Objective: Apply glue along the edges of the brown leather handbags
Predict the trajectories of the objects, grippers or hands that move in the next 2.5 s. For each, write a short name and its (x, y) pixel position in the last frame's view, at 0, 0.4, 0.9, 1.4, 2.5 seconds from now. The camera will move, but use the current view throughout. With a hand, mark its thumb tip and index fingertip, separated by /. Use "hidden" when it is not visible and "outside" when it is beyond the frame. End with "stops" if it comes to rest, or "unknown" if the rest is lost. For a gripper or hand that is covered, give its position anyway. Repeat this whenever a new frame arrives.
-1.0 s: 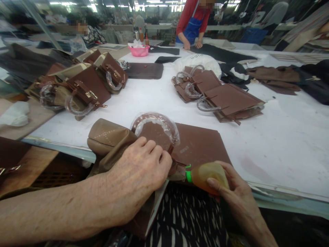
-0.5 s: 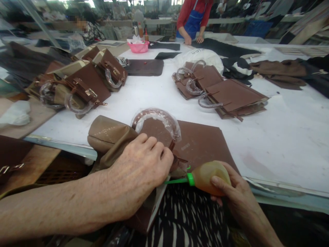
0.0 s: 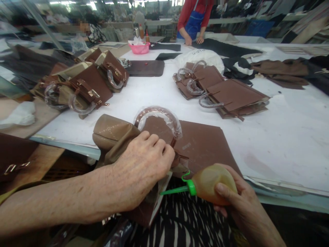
glue squeeze bottle with green nozzle: (213, 184) (213, 190) (217, 202) (212, 195) (222, 199)
left hand: (157, 168)/(163, 157) (158, 168)/(164, 157) (157, 166)/(163, 157) (156, 162)/(162, 155) (156, 159)/(162, 152)
right hand: (213, 180)/(212, 168) (213, 185)/(211, 171) (217, 196)/(213, 177) (212, 187)/(207, 182) (219, 194)/(225, 175)

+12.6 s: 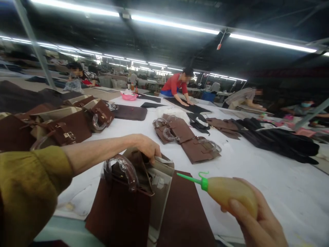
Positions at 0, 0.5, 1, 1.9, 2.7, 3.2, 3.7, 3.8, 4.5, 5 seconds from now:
glue squeeze bottle with green nozzle: (230, 195) (222, 187) (217, 186) (215, 190) (213, 192) (208, 190) (207, 201) (206, 205) (199, 229) (197, 240)
right hand: (232, 197)/(233, 180) (222, 187)/(230, 174) (217, 186)/(225, 173) (212, 194)/(222, 178) (213, 193)/(219, 181) (209, 189)/(212, 179) (206, 202)/(211, 189) (205, 206)/(209, 192) (197, 233)/(201, 211) (195, 243)/(198, 221)

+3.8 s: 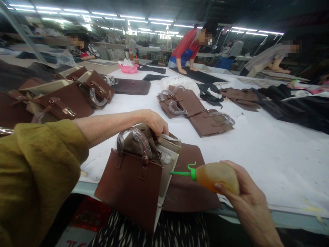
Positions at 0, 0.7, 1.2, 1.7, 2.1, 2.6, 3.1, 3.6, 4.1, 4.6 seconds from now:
glue squeeze bottle with green nozzle: (216, 178) (206, 198) (203, 205) (214, 192) (206, 169) (197, 164) (196, 168) (196, 174) (195, 179) (194, 184)
brown leather handbag with olive lining: (137, 178) (139, 176) (138, 177) (140, 156) (139, 159) (139, 165) (137, 172) (135, 177) (133, 183) (131, 186)
left hand: (158, 142)/(163, 147) (158, 143)/(163, 148) (158, 143)/(162, 148) (160, 112)/(156, 121) (149, 139)/(153, 141) (145, 148)/(153, 147) (142, 154)/(151, 152) (136, 162)/(149, 159) (136, 170)/(146, 169) (133, 175)/(143, 174)
right hand: (215, 179)/(220, 165) (204, 201)/(209, 182) (200, 208)/(204, 189) (219, 188)/(213, 175) (207, 169)/(211, 160) (196, 164)/(202, 154) (196, 167)/(201, 158) (196, 172)/(201, 163) (195, 176)/(199, 168) (195, 180)/(197, 172)

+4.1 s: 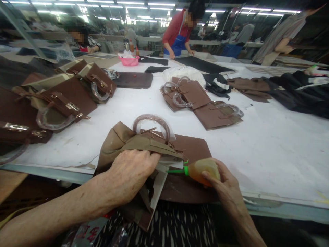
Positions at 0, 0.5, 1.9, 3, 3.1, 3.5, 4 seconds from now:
glue squeeze bottle with green nozzle: (203, 172) (202, 177) (201, 194) (202, 208) (202, 211) (202, 223) (203, 216)
right hand: (203, 169)/(206, 161) (203, 173)/(204, 165) (200, 191)/(201, 178) (202, 208)/(206, 190) (201, 211)/(206, 193) (201, 223)/(205, 200) (203, 216)/(206, 197)

